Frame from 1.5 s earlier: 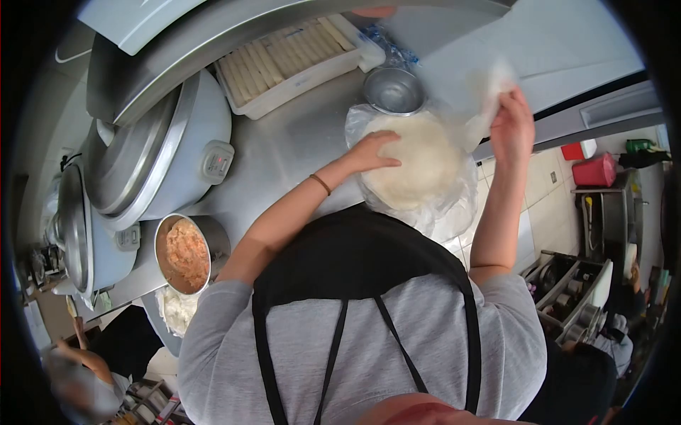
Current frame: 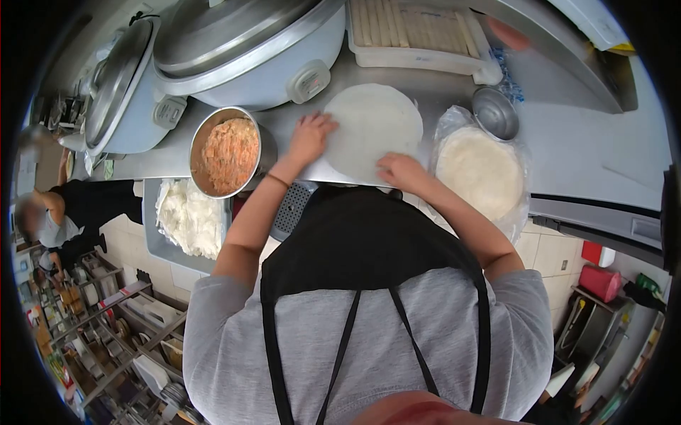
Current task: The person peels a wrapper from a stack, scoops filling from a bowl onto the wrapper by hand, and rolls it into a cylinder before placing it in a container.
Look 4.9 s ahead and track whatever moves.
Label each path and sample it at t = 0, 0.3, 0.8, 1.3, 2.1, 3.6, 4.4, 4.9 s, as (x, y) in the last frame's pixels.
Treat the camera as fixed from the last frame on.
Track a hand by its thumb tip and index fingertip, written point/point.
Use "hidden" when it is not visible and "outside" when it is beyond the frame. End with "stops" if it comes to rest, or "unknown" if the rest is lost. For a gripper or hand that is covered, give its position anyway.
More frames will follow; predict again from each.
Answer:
left hand: (323, 138)/(337, 129) (337, 156)/(344, 145) (323, 142)/(328, 129) (192, 162)/(185, 155) (197, 155)/(196, 151) stops
right hand: (390, 167)/(384, 160) (394, 131)/(391, 123) (389, 114)/(386, 103) (222, 133)/(225, 128) (213, 136)/(222, 133) (237, 186)/(239, 185) (233, 188)/(239, 187) (243, 184)/(246, 181)

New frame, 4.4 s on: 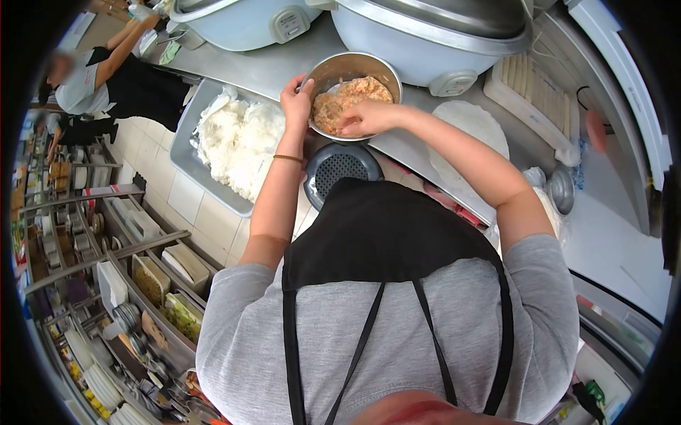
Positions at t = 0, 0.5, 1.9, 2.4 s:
small lump of orange filling: hidden (354, 123) (472, 155) (467, 157)
left hand: (310, 79)/(307, 75) (311, 80)/(306, 75) (469, 159)/(472, 153) (441, 172)/(442, 166)
right hand: (344, 134)/(345, 136) (354, 136)/(353, 134) (476, 158)/(476, 153) (475, 189)/(476, 183)

